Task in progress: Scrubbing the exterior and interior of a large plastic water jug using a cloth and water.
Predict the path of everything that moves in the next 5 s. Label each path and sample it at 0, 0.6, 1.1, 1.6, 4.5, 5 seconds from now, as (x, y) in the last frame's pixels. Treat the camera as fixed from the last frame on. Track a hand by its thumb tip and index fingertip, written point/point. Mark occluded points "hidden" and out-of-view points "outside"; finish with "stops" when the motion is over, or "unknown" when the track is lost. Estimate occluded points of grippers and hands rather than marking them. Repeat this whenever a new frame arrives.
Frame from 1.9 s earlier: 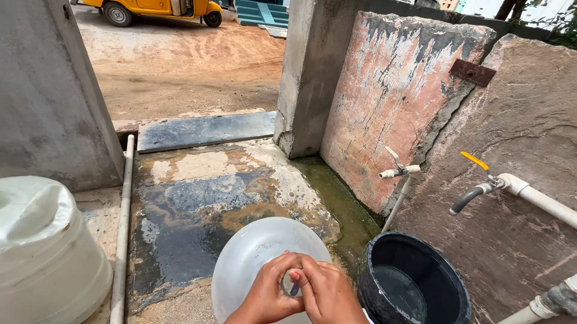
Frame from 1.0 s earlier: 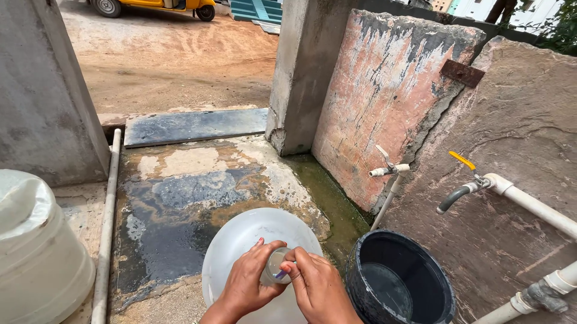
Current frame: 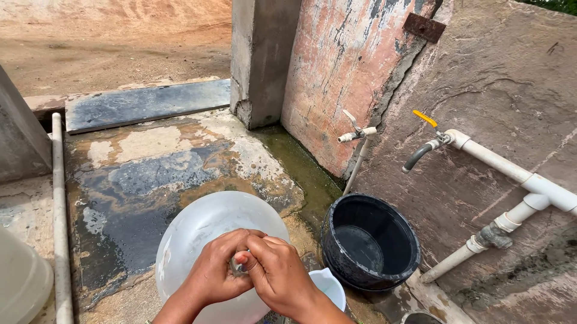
large translucent plastic water jug: (225, 256) (230, 253) (233, 248) (239, 245) (240, 251) (242, 256)
purple and light blue toothbrush: (246, 264) (253, 269) (248, 260) hidden (245, 247) (260, 253)
left hand: (260, 266)/(261, 243) (264, 275)/(266, 235) (259, 260)/(245, 221) (259, 256)/(258, 219) (263, 237)/(267, 236) (262, 252)/(270, 248)
right hand: (240, 252)/(247, 260) (265, 258)/(267, 266) (248, 249)/(258, 253) (252, 242)/(256, 246) outside/(349, 275) (249, 260)/(248, 246)

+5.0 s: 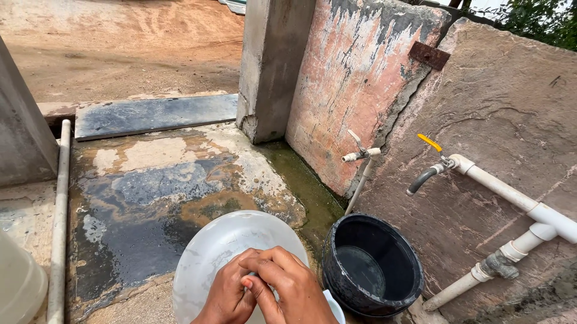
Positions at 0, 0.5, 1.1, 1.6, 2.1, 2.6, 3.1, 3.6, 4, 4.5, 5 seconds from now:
large translucent plastic water jug: (241, 274) (241, 277) (247, 278) (250, 265) (223, 273) (223, 275) (229, 274) (233, 275) (237, 275) (237, 277) (252, 272)
purple and light blue toothbrush: (259, 273) (280, 283) (259, 291) (254, 283) (250, 276) (245, 284) (248, 285) (253, 287) (258, 291) (258, 287) (258, 283)
left hand: (261, 272)/(268, 268) (283, 305)/(273, 277) (280, 293)/(267, 258) (262, 282)/(254, 237) (243, 296)/(248, 249) (261, 274)/(256, 260) (263, 276)/(258, 258) (274, 282)/(262, 256) (273, 290)/(270, 262) (265, 292)/(271, 259) (276, 288)/(261, 240)
right hand: (248, 281)/(248, 265) (298, 256)/(292, 265) (256, 271)/(263, 272) (260, 264)/(263, 264) (250, 261)/(247, 259) (246, 267)/(246, 268) (241, 275)/(243, 272) (261, 278)/(263, 278) (269, 280)/(271, 281) (254, 294)/(255, 291) (262, 275)/(262, 274)

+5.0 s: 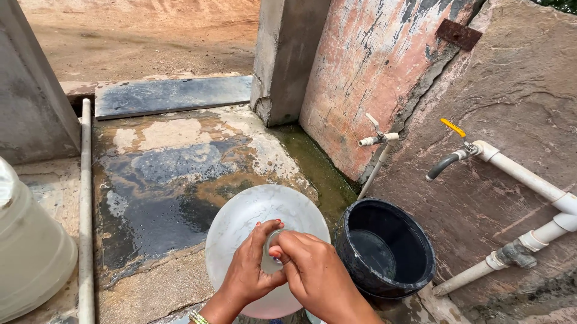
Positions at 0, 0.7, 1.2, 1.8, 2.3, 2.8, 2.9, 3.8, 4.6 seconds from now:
large translucent plastic water jug: (269, 251) (250, 264) (242, 270) (246, 267) (244, 268) (237, 258) (238, 258) (246, 250) (249, 263)
purple and light blue toothbrush: (278, 260) (275, 258) (297, 266) (270, 267) (269, 267) (270, 255) (269, 253) (268, 254) (291, 262)
left hand: (292, 267)/(278, 221) (279, 285)/(294, 222) (289, 281)/(295, 262) (283, 278)/(282, 261) (280, 280)/(285, 260) (276, 267)/(278, 251) (276, 266)/(280, 244) (271, 271)/(280, 232) (285, 279)/(287, 248)
right hand: (282, 253)/(282, 252) (274, 242)/(282, 251) (328, 243)/(316, 253) (275, 257)/(273, 260) (271, 254)/(274, 259) (270, 242)/(270, 250) (265, 248)/(266, 242) (275, 247)/(274, 249) (307, 248)/(303, 251)

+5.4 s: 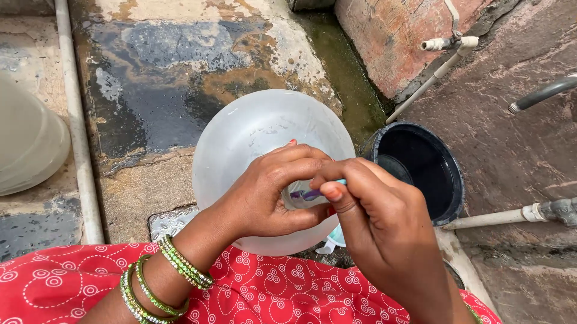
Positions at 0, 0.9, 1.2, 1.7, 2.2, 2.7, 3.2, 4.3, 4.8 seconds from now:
large translucent plastic water jug: (274, 171) (284, 178) (288, 168) (290, 172) (294, 178) (298, 181) (292, 175) (297, 159) (295, 164)
purple and light blue toothbrush: (316, 192) (311, 201) (356, 177) (342, 180) (392, 213) hidden hidden outside hidden
left hand: (324, 212)/(337, 176) (319, 222)/(331, 184) (321, 195)/(307, 146) (302, 203)/(319, 164) (331, 232)/(335, 194) (317, 225)/(336, 179) (312, 204)/(327, 158) (329, 182)/(332, 142) (332, 181)/(336, 145)
right hand: (327, 186)/(324, 181) (319, 191)/(315, 192) (387, 161)/(371, 167) (351, 171)/(346, 172) (422, 194)/(405, 205) (345, 207)/(344, 201) (332, 188)/(333, 191) outside unknown

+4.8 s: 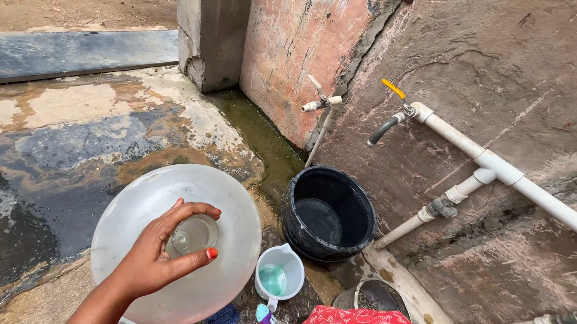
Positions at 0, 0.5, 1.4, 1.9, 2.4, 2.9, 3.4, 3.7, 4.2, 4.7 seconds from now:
large translucent plastic water jug: (177, 244) (180, 247) (190, 251) (195, 247) (191, 247) (172, 242) (195, 247) (200, 244) (201, 244) (188, 246)
purple and light blue toothbrush: hidden hidden (215, 249) (215, 252) (215, 250) (193, 244) (208, 249) stops
left hand: (212, 250)/(215, 218) (210, 261)/(215, 226) (232, 284)/(237, 231) (235, 268)/(227, 230) (227, 274)/(224, 234) (220, 258)/(213, 210) (241, 261)/(229, 223) (240, 253)/(216, 224) (235, 250)/(222, 228) (231, 256)/(220, 229)

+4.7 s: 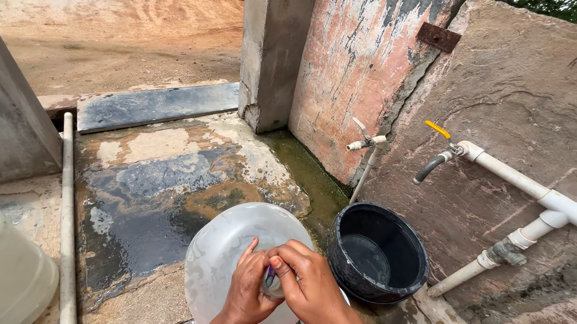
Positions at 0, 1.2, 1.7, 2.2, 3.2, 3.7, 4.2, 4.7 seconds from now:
large translucent plastic water jug: (251, 268) (252, 263) (253, 262) (260, 261) (251, 262) (250, 266) (255, 265) (256, 264)
purple and light blue toothbrush: (271, 273) (268, 292) (267, 281) (267, 278) (268, 272) (286, 282) (269, 278) (269, 281)
left hand: (287, 281)/(278, 255) (296, 276)/(289, 256) (294, 280)/(283, 238) (275, 287)/(283, 239) (287, 281)/(291, 257) (282, 284)/(290, 260) (285, 280)/(274, 251) (277, 285)/(278, 244)
right hand: (274, 257)/(271, 262) (264, 305)/(269, 308) (285, 274)/(284, 286) (274, 268)/(274, 273) (282, 259)/(280, 273) (307, 265)/(302, 279) (276, 264)/(275, 270) (268, 269)/(269, 273)

